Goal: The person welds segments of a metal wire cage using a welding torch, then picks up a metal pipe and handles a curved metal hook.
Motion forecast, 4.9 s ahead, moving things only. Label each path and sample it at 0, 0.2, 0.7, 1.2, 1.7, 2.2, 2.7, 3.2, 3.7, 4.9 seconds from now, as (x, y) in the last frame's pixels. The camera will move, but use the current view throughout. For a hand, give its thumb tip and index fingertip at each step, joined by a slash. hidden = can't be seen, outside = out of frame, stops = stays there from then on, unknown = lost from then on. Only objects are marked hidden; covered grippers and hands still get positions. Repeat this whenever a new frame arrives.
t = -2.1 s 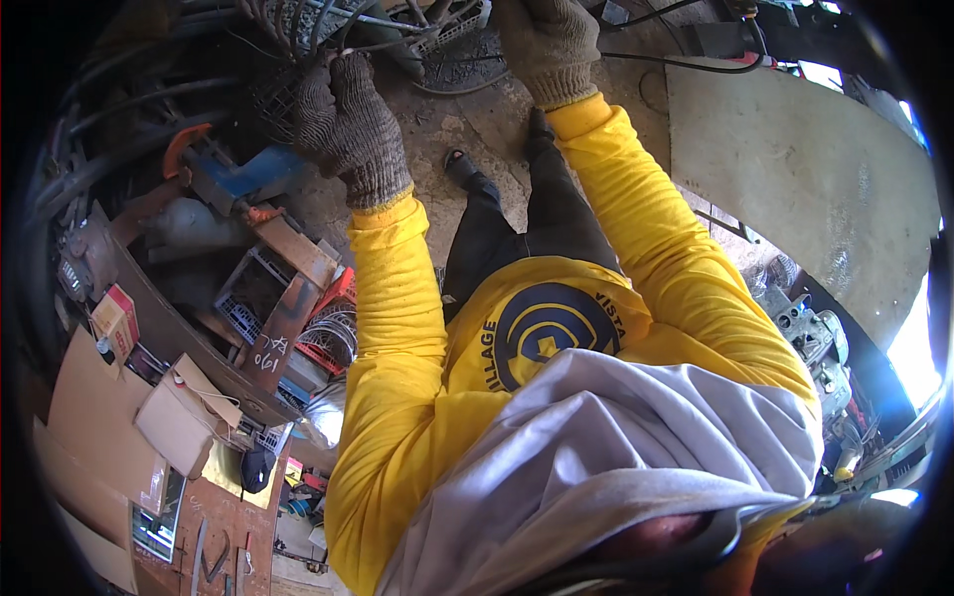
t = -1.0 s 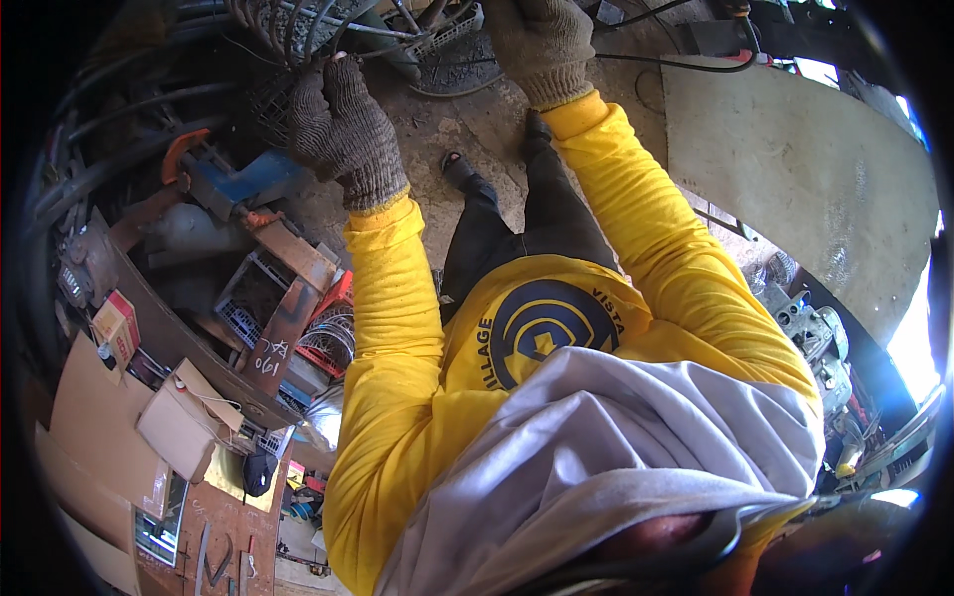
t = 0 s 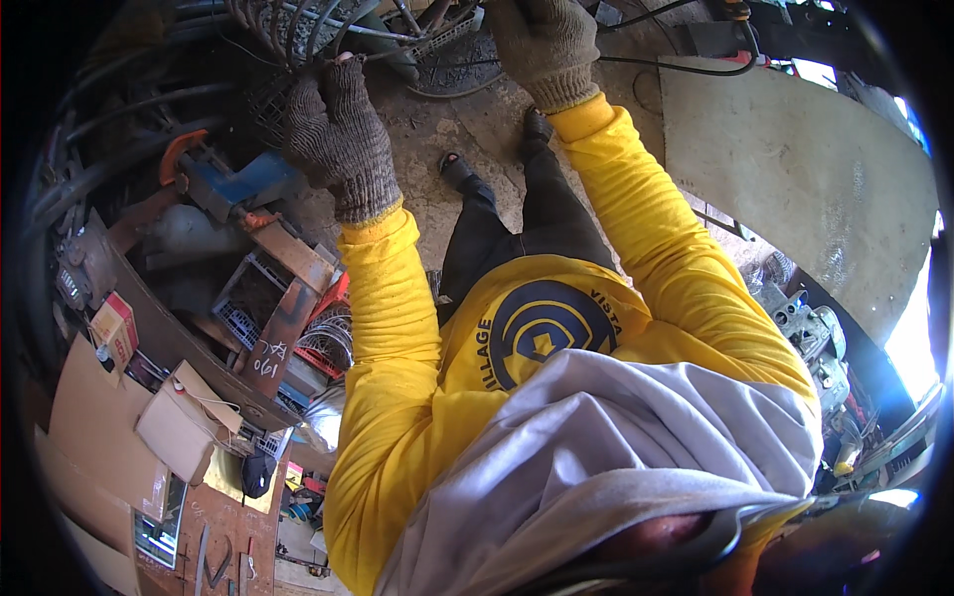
right hand: outside outside outside outside outside (515, 11)/(506, 4) outside stops

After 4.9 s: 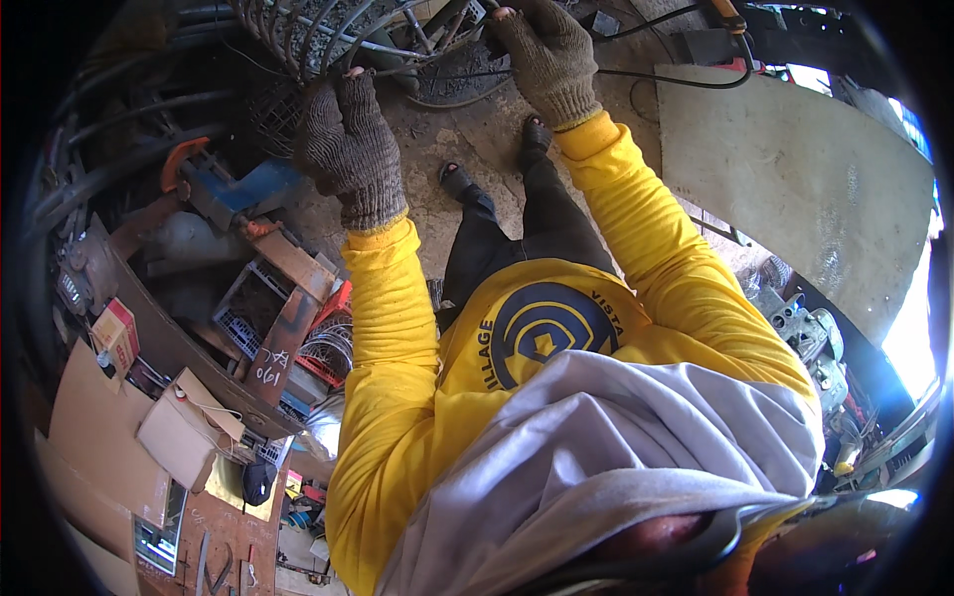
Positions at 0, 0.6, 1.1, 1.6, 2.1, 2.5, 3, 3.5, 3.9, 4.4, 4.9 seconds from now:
round metal wire cage: (347, 19) (347, 20) (346, 18) (345, 19) (344, 17) (347, 16) (345, 15) (347, 15) (348, 14) outside outside
left hand: (354, 70)/(343, 77) (355, 72)/(345, 76) (356, 70)/(342, 72) (357, 71)/(344, 73) (356, 73)/(344, 72) (355, 70)/(343, 76) (351, 73)/(341, 75) (353, 70)/(340, 73) (354, 73)/(344, 74) (352, 72)/(339, 74) (338, 85)/(322, 91)
right hand: (501, 13)/(495, 12) (500, 12)/(495, 17) (502, 12)/(497, 9) (500, 13)/(495, 11) (499, 14)/(495, 9) (498, 17)/(494, 7) (497, 15)/(491, 9) (501, 13)/(498, 11) (584, 22)/(567, 20) (733, 43)/(709, 29) (816, 50)/(815, 42)

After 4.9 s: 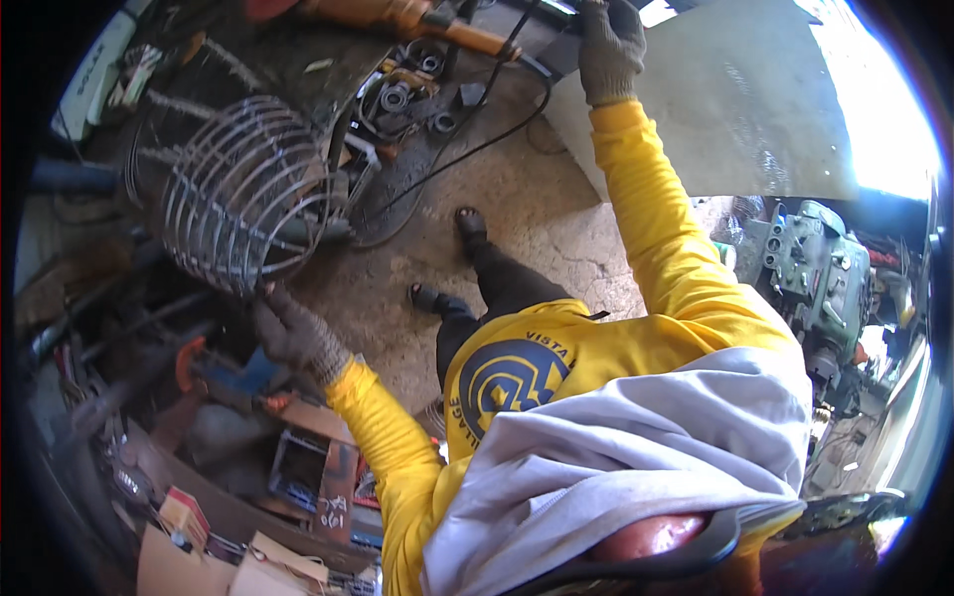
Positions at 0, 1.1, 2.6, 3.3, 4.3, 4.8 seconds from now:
round metal wire cage: (247, 194) (256, 215) (248, 213) (253, 213) stops
welding torch (electrode holder) with cable: hidden outside (582, 68) (529, 82) (474, 72) (475, 70)
left hand: (272, 282)/(265, 287) (275, 289)/(268, 288) (280, 260)/(273, 256) (278, 264)/(272, 264) stops
right hand: outside outside (577, 123)/(555, 92) (501, 130)/(512, 96) (463, 119)/(493, 83) (464, 121)/(490, 88)

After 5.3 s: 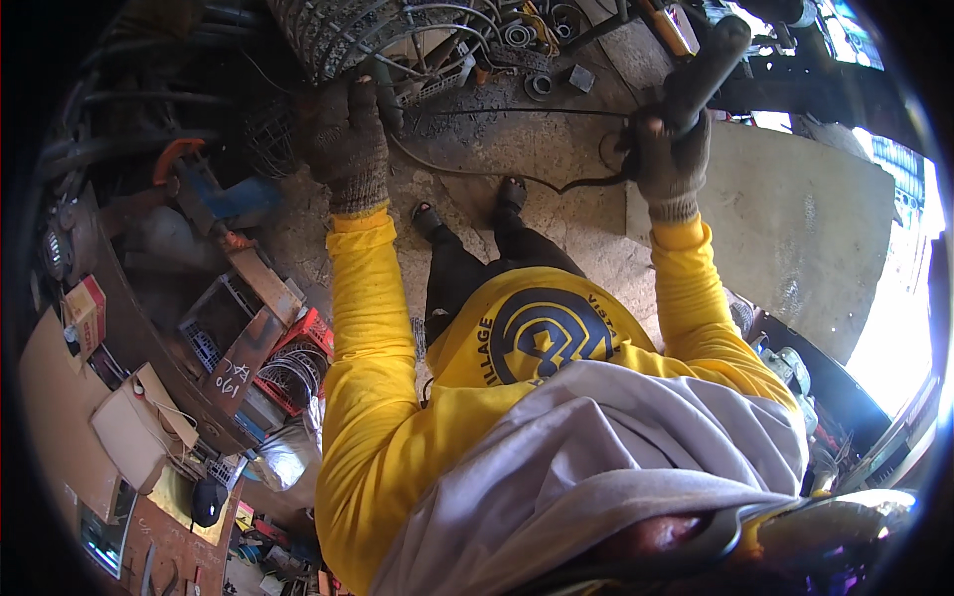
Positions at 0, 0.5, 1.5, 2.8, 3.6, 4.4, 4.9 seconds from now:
welding torch (electrode holder) with cable: (695, 89) (702, 90) (651, 62) (664, 66) (647, 61) stops
right hand: (646, 111)/(663, 92) (654, 109)/(680, 93) (617, 91)/(651, 82) (633, 82)/(638, 79) (612, 85)/(648, 73) (621, 90)/(652, 81) (613, 89)/(650, 74)

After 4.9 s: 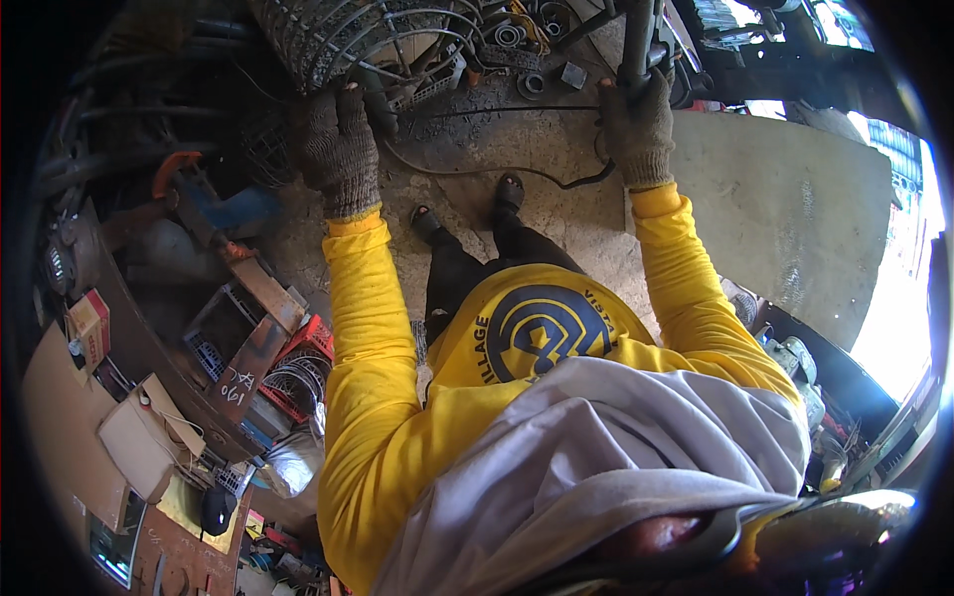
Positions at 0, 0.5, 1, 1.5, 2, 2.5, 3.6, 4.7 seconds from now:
welding torch (electrode holder) with cable: (635, 52) (635, 52) (636, 52) (637, 54) (647, 59) (647, 48) (689, 74) (636, 88)
right hand: (601, 83)/(637, 66) (601, 82)/(638, 67) (604, 82)/(638, 68) (606, 84)/(632, 75) (610, 80)/(630, 76) (606, 73)/(642, 63) (632, 92)/(671, 67) (605, 138)/(611, 102)

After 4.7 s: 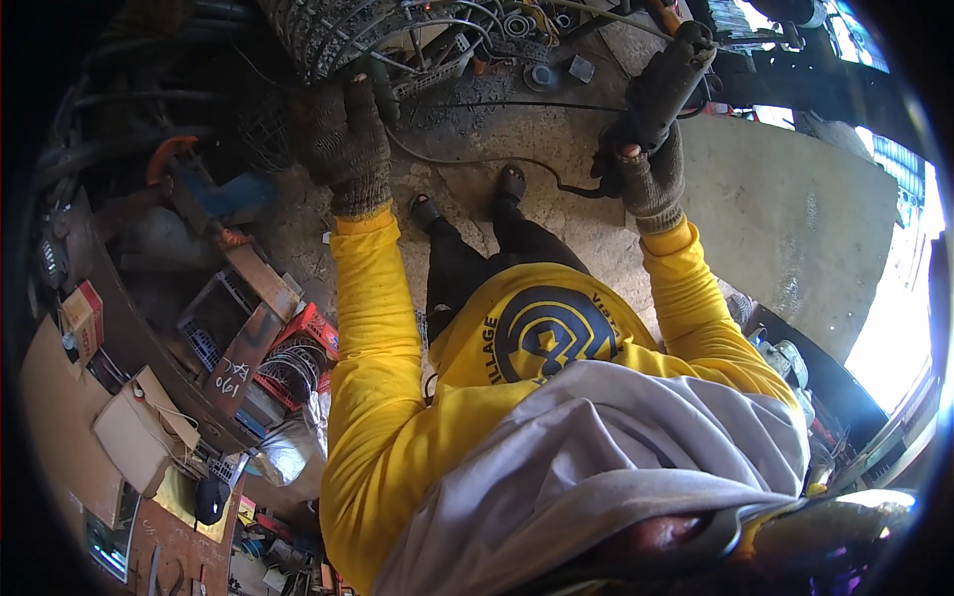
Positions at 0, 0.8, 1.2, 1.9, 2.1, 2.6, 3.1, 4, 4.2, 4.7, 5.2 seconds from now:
welding torch (electrode holder) with cable: (659, 95) (651, 94) (650, 92) (645, 88) (645, 88) (649, 87) (654, 88) (648, 85) (652, 85) (646, 84) (640, 82)
left hand: (356, 72)/(353, 73) (361, 74)/(346, 76) (363, 73)/(346, 75) (357, 73)/(351, 76) (367, 73)/(351, 72) (358, 77)/(343, 75) (361, 74)/(351, 72) (356, 73)/(334, 72) (356, 77)/(334, 72) (358, 72)/(342, 65) (358, 71)/(361, 81)
right hand: (624, 145)/(630, 107) (618, 143)/(622, 107) (618, 142)/(621, 102) (612, 141)/(617, 102) (610, 139)/(619, 101) (607, 139)/(615, 95) (617, 136)/(622, 99) (613, 139)/(615, 90) (619, 137)/(607, 91) (613, 134)/(619, 94) (607, 134)/(616, 94)

